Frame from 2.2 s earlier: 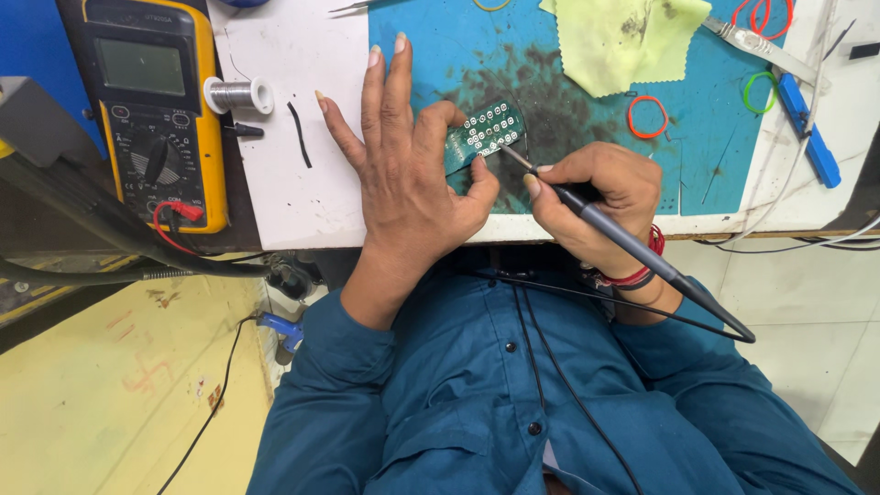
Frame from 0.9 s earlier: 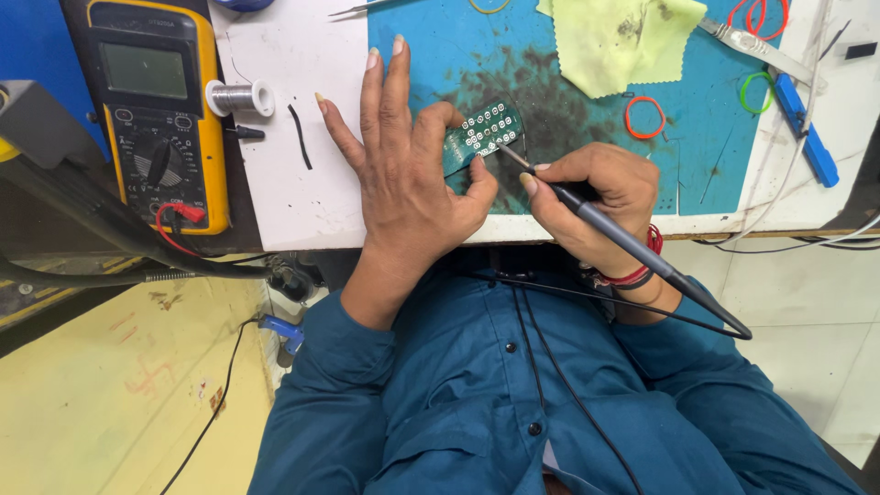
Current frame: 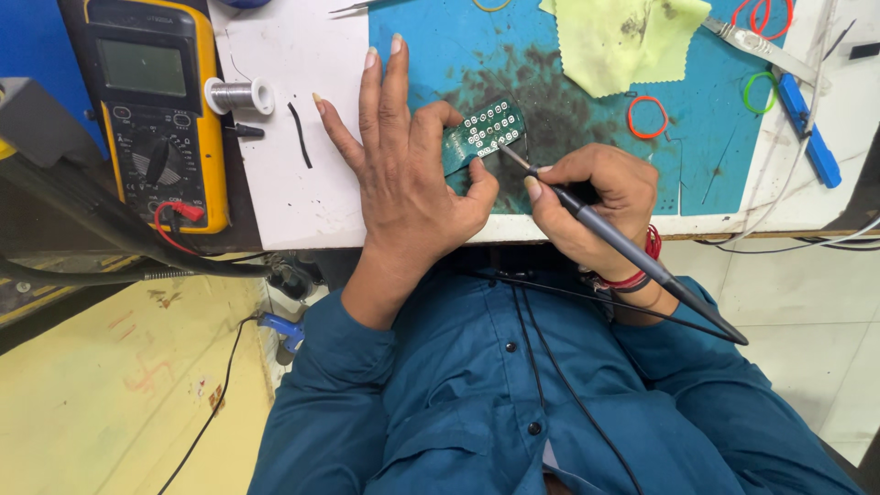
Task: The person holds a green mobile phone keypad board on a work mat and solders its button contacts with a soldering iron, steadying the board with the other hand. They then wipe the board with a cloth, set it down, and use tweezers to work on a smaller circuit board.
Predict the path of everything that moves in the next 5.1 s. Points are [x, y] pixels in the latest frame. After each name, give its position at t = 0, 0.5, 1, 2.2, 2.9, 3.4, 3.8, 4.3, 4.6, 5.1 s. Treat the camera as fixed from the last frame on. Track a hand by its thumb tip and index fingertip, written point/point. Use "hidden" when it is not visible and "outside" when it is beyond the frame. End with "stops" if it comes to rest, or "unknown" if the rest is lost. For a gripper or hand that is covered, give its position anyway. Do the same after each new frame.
grey soldering iron: [605, 230] [601, 229] [600, 228] [608, 215] [600, 230] [593, 234] [592, 234] stops
right hand: [533, 183]/[548, 178] [530, 181]/[544, 176] [527, 187]/[541, 179] [544, 167]/[561, 160] [534, 173]/[551, 172] [522, 180]/[540, 176] [525, 179]/[540, 175] [522, 176]/[538, 172] stops

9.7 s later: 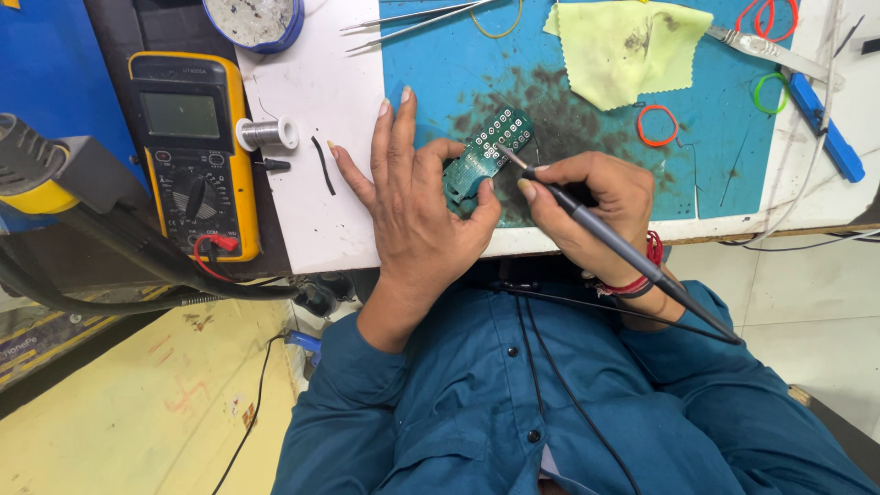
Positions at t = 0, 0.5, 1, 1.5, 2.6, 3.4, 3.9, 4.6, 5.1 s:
grey soldering iron: [602, 234] [594, 233] [618, 221] [611, 231] [608, 231] [606, 231] [612, 234] [606, 236] [605, 237]
left hand: [487, 187]/[460, 159] [486, 185]/[459, 156] [477, 184]/[471, 141] [479, 185]/[474, 143] [479, 186]/[474, 144] [480, 187]/[475, 144] [474, 191]/[483, 148] stops

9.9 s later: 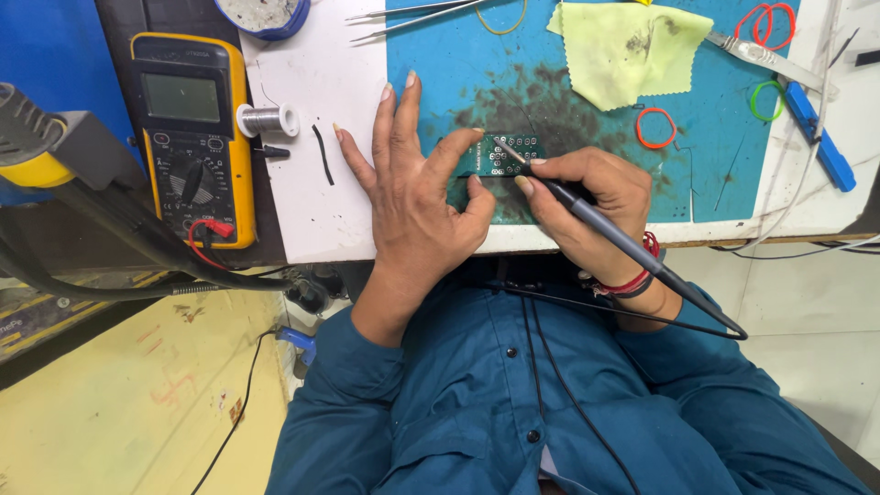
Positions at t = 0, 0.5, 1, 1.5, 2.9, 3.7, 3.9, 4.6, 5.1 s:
left hand: [474, 187]/[480, 144] [474, 187]/[480, 142] [474, 186]/[480, 143] [474, 186]/[480, 143] [474, 187]/[480, 142] [473, 179]/[464, 141] [503, 187]/[475, 135] [515, 201]/[475, 109] [514, 199]/[474, 112]
right hand: [526, 183]/[538, 168] [530, 179]/[542, 169] [532, 179]/[544, 169] [530, 182]/[542, 169] [527, 185]/[539, 172] [535, 174]/[546, 141] [542, 178]/[551, 151] [541, 183]/[557, 179] [539, 183]/[554, 178]

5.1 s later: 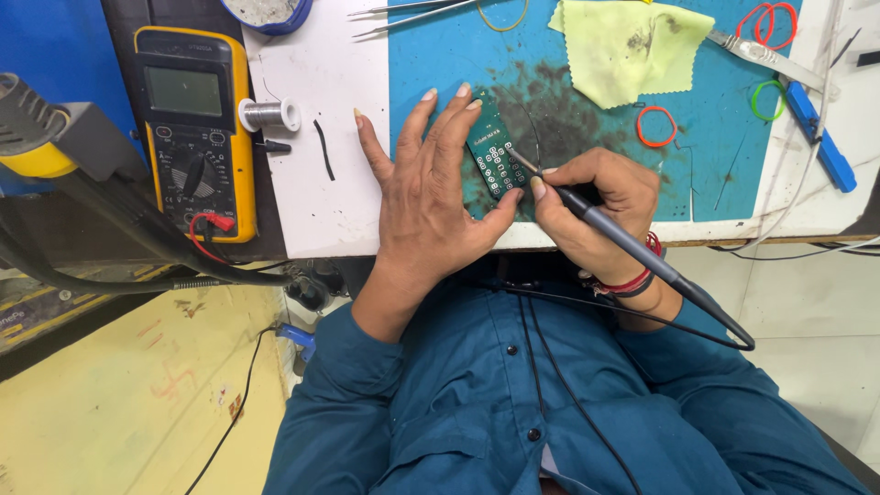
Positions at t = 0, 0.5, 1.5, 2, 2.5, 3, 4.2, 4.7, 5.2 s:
grey soldering iron: [610, 227] [609, 228] [609, 231] [608, 228] [607, 227] [608, 228] [619, 184] hidden hidden
left hand: [514, 196]/[475, 109] [514, 196]/[475, 109] [515, 197]/[475, 114] [513, 197]/[476, 114] [514, 196]/[477, 113] [514, 196]/[477, 113] [470, 189]/[439, 156] [399, 301]/[379, 295] [434, 289]/[419, 282]
right hand: [540, 181]/[554, 176] [539, 182]/[551, 176] [541, 182]/[556, 180] [539, 182]/[554, 179] [538, 181]/[551, 176] [541, 181]/[553, 176] [522, 142]/[541, 112] unknown

